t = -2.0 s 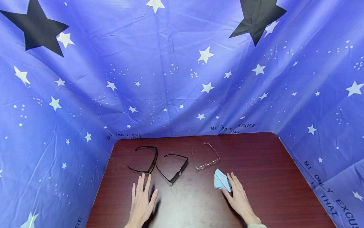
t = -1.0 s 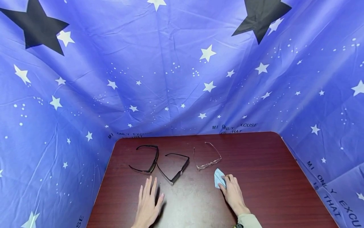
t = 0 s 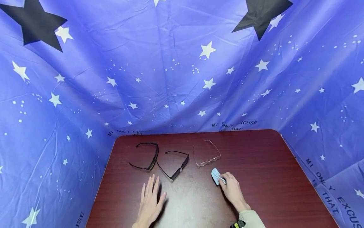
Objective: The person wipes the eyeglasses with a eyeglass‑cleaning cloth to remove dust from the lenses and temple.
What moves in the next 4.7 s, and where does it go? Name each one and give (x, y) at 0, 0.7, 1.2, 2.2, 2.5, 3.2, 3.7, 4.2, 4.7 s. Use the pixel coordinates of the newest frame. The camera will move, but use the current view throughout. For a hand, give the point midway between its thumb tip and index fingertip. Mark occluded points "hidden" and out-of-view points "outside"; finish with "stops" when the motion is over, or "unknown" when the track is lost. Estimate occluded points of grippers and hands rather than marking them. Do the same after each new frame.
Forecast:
black sunglasses with yellow-green lenses: (156, 156) (156, 156) (156, 156) (156, 156) (156, 155) (154, 156) (153, 154) (160, 154) (170, 157)
light blue cleaning cloth: (217, 177) (218, 173) (218, 173) (217, 178) (218, 178) (216, 177) (214, 177) (213, 175) (207, 174)
left hand: (166, 186) (161, 180) (155, 173) (155, 167) (153, 168) (151, 169) (152, 169) (158, 171) (168, 174)
right hand: (224, 179) (226, 176) (226, 177) (225, 182) (225, 182) (224, 181) (222, 181) (220, 178) (214, 175)

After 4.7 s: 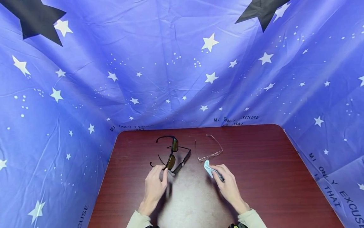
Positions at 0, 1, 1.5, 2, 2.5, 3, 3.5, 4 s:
black sunglasses with yellow-green lenses: (172, 153) (195, 155) (197, 155) stops
light blue cleaning cloth: (209, 168) (195, 163) stops
left hand: (170, 169) (191, 173) (192, 172) (193, 173) stops
right hand: (216, 170) (204, 166) (201, 169) stops

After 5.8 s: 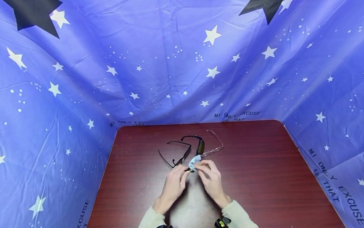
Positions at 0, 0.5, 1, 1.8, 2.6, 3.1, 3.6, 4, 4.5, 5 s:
light blue cleaning cloth: (195, 163) (194, 163) (197, 160) (203, 153) (202, 151) (206, 146) (202, 154) (206, 146) (202, 154) (207, 146)
right hand: (201, 168) (201, 169) (204, 165) (210, 157) (210, 155) (213, 150) (210, 158) (214, 150) (210, 158) (214, 150)

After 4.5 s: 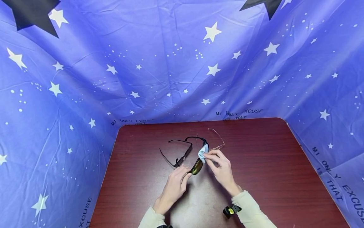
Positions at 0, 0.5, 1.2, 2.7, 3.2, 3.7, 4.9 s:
light blue cleaning cloth: (203, 153) (208, 144) (205, 148) (193, 165) stops
left hand: (196, 173) (197, 175) (197, 174) (196, 175) (197, 179) stops
right hand: (211, 157) (215, 149) (212, 152) (198, 168) (200, 169) (197, 173) (200, 169)

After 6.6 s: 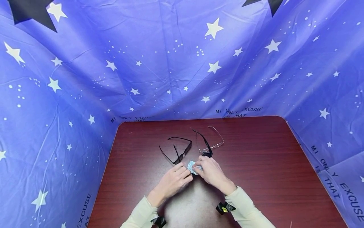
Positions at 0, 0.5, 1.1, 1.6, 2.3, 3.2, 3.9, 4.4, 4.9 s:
black sunglasses with yellow-green lenses: (201, 161) (201, 161) (201, 166) (201, 167) (201, 169) stops
light blue cleaning cloth: (192, 167) (193, 163) (204, 157) (205, 156) (205, 158) (203, 160) (203, 160) (205, 159) (203, 164)
right hand: (198, 170) (198, 164) (209, 160) (212, 159) (211, 161) (209, 163) (209, 163) (210, 161) (209, 166)

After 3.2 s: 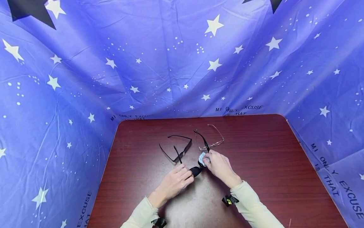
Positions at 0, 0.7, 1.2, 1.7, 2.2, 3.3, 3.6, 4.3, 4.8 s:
black sunglasses with yellow-green lenses: (201, 167) (201, 168) (201, 169) (200, 168) (196, 155) (174, 145) stops
light blue cleaning cloth: (202, 158) (203, 158) (205, 157) (203, 162) (203, 157) (195, 154) (204, 151) (199, 151) (190, 154)
left hand: (196, 179) (196, 181) (197, 181) (196, 179) (189, 169) (187, 161) stops
right hand: (209, 161) (209, 161) (210, 159) (209, 164) (210, 159) (200, 159) (209, 155) (204, 155) (197, 158)

